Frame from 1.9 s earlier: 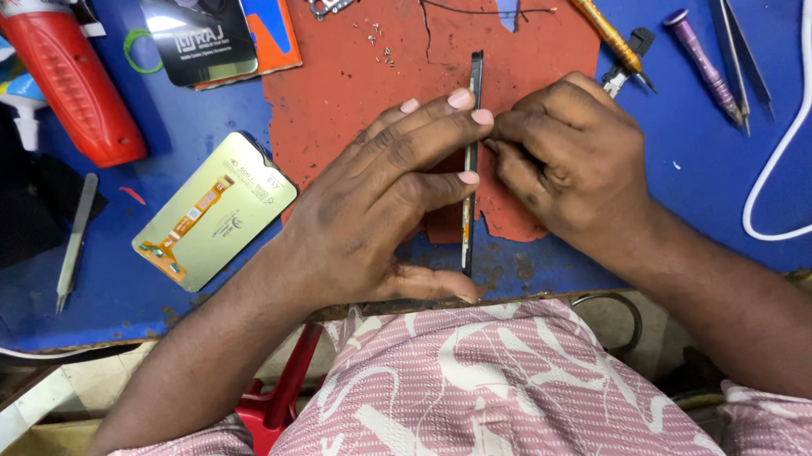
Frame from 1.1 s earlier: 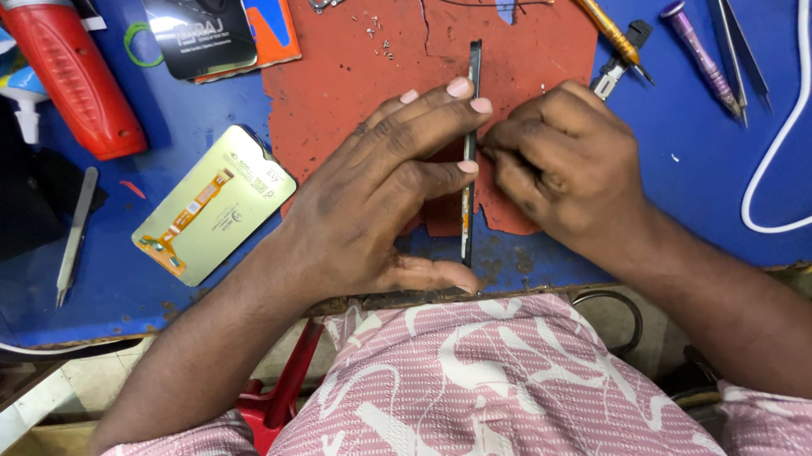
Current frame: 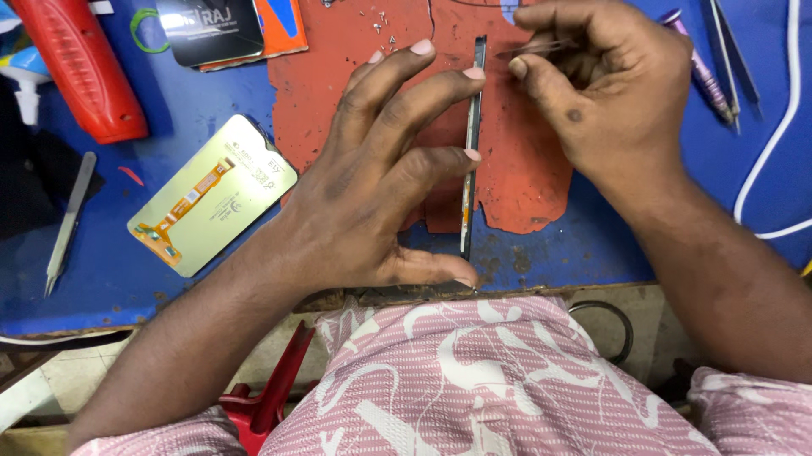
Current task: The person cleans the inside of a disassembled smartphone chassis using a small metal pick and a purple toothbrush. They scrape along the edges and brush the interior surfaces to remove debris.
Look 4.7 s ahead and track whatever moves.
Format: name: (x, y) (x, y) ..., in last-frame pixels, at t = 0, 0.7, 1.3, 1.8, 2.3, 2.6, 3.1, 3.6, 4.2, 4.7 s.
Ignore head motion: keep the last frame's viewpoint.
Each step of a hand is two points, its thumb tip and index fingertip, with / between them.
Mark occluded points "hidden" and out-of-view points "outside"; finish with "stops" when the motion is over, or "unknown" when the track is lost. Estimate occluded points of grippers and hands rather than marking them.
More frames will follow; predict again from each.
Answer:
small metal pick blade: (530, 49) (540, 28) (521, 54) (512, 60) (509, 77) hidden hidden hidden hidden hidden
left hand: (477, 294)/(469, 159) (478, 271)/(473, 127) (470, 263)/(473, 111) (473, 270)/(468, 121) (481, 275)/(457, 130) (480, 275)/(451, 137) stops
right hand: (530, 58)/(526, 17) (528, 37)/(525, 24) (517, 60)/(533, 42) (519, 68)/(538, 64) (514, 85)/(538, 81) (518, 83)/(539, 79) (513, 95)/(533, 92) (509, 121)/(533, 117) (492, 164)/(513, 160) (503, 127)/(522, 126)

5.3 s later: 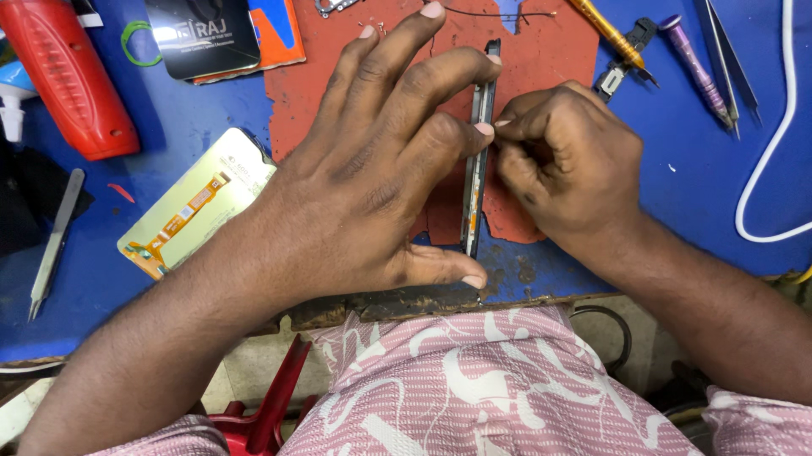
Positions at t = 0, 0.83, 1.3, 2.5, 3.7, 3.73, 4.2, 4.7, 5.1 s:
small metal pick blade: hidden hidden hidden hidden (512, 127) (511, 127) (578, 87) (566, 98) (556, 106)
right hand: (506, 135)/(527, 138) (504, 140)/(526, 146) (507, 148)/(527, 149) (504, 144)/(521, 145) (528, 130)/(530, 119) (527, 130)/(530, 118) (582, 112)/(584, 55) (605, 124)/(599, 106) (570, 446)/(556, 409)

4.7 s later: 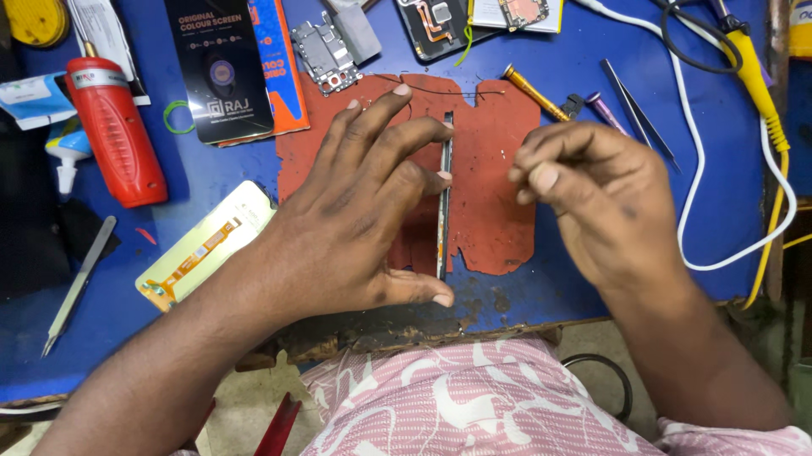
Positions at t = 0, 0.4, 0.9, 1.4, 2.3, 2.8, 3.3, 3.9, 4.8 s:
small metal pick blade: (517, 152) (510, 158) (502, 166) (469, 176) (470, 175) (466, 181) (467, 188) (466, 182) (464, 192)
right hand: (544, 172)/(538, 158) (530, 441)/(514, 404) (517, 174)/(506, 156) (474, 179)/(478, 168) (474, 179)/(479, 169) (475, 186)/(481, 173) (469, 184)/(476, 173) (476, 190)/(482, 178) (474, 195)/(477, 183)

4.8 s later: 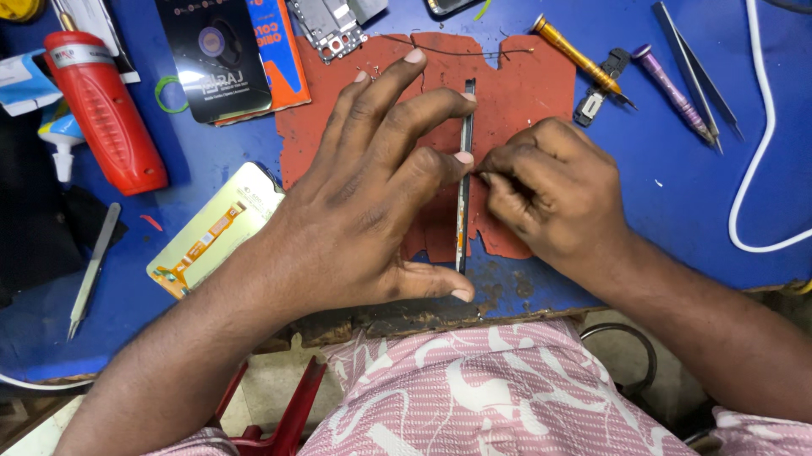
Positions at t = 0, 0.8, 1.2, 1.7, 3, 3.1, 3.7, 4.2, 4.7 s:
small metal pick blade: (478, 174) (478, 168) (482, 167) (482, 169) (478, 178) (475, 187) (479, 178) (478, 182) (477, 192)
right hand: (489, 177)/(492, 164) (487, 174)/(492, 158) (492, 175)/(494, 159) (491, 176)/(494, 163) (486, 186)/(490, 170) (483, 193)/(490, 177) (488, 185)/(493, 172) (488, 192)/(492, 176) (484, 200)/(488, 183)

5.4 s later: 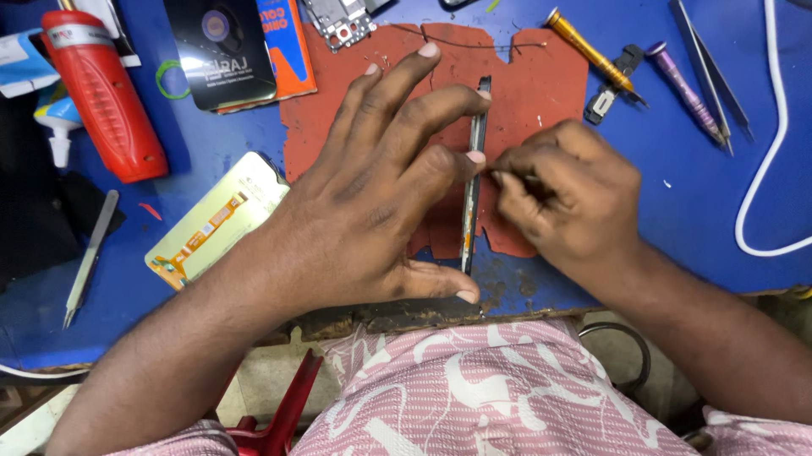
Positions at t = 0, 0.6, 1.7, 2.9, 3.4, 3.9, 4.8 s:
smartphone chassis: (475, 176) (473, 177) (473, 176) (466, 182) (460, 183) stops
small metal pick blade: (491, 172) (489, 168) (483, 188) (519, 139) (486, 115) (481, 143) (477, 172)
left hand: (485, 306)/(469, 163) (480, 307)/(461, 170) (478, 306)/(458, 167) (474, 312)/(451, 177) (464, 307)/(451, 169) stops
right hand: (496, 177)/(502, 166) (495, 173)/(501, 159) (488, 200)/(493, 183) (541, 146)/(523, 131) (505, 123)/(501, 112) (494, 146)/(494, 135) (488, 172)/(492, 165)

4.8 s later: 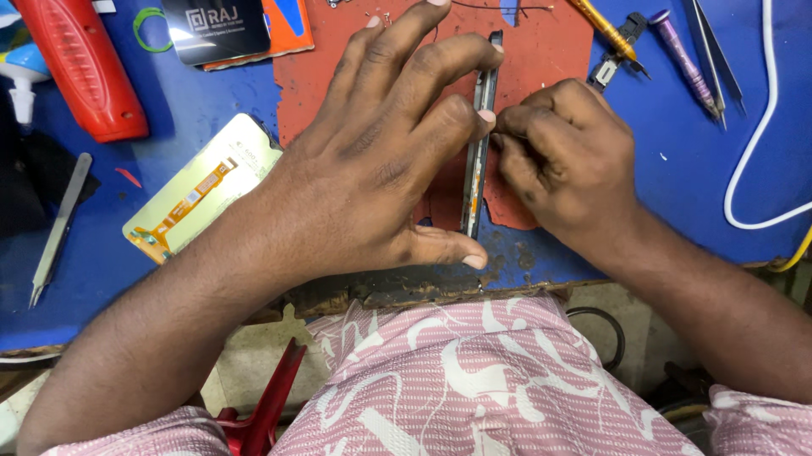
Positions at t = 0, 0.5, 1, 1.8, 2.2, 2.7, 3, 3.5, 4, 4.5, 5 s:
smartphone chassis: (480, 137) (479, 137) (482, 136) (482, 132) (484, 130) (485, 130) (485, 128) (487, 130) (487, 128) (486, 132) (460, 130)
small metal pick blade: (494, 133) (489, 145) (490, 160) (486, 196) (486, 202) (485, 212) (485, 207) (483, 228) (483, 234) (555, 170) (567, 175)
left hand: (483, 272)/(472, 118) (483, 272)/(471, 124) (482, 272)/(471, 126) (483, 271)/(472, 120) (488, 268)/(476, 121) (489, 267)/(474, 120) (487, 262)/(474, 114) (488, 263)/(473, 118) (487, 261)/(474, 116) (490, 259)/(491, 109) (436, 130)/(456, 87)
right hand: (504, 133)/(510, 124) (496, 150)/(498, 134) (498, 163)/(505, 149) (492, 197)/(497, 181) (493, 207)/(496, 190) (488, 218)/(494, 201) (489, 221)/(495, 204) (484, 236)/(491, 218) (484, 245)/(493, 229) (558, 185)/(568, 172) outside

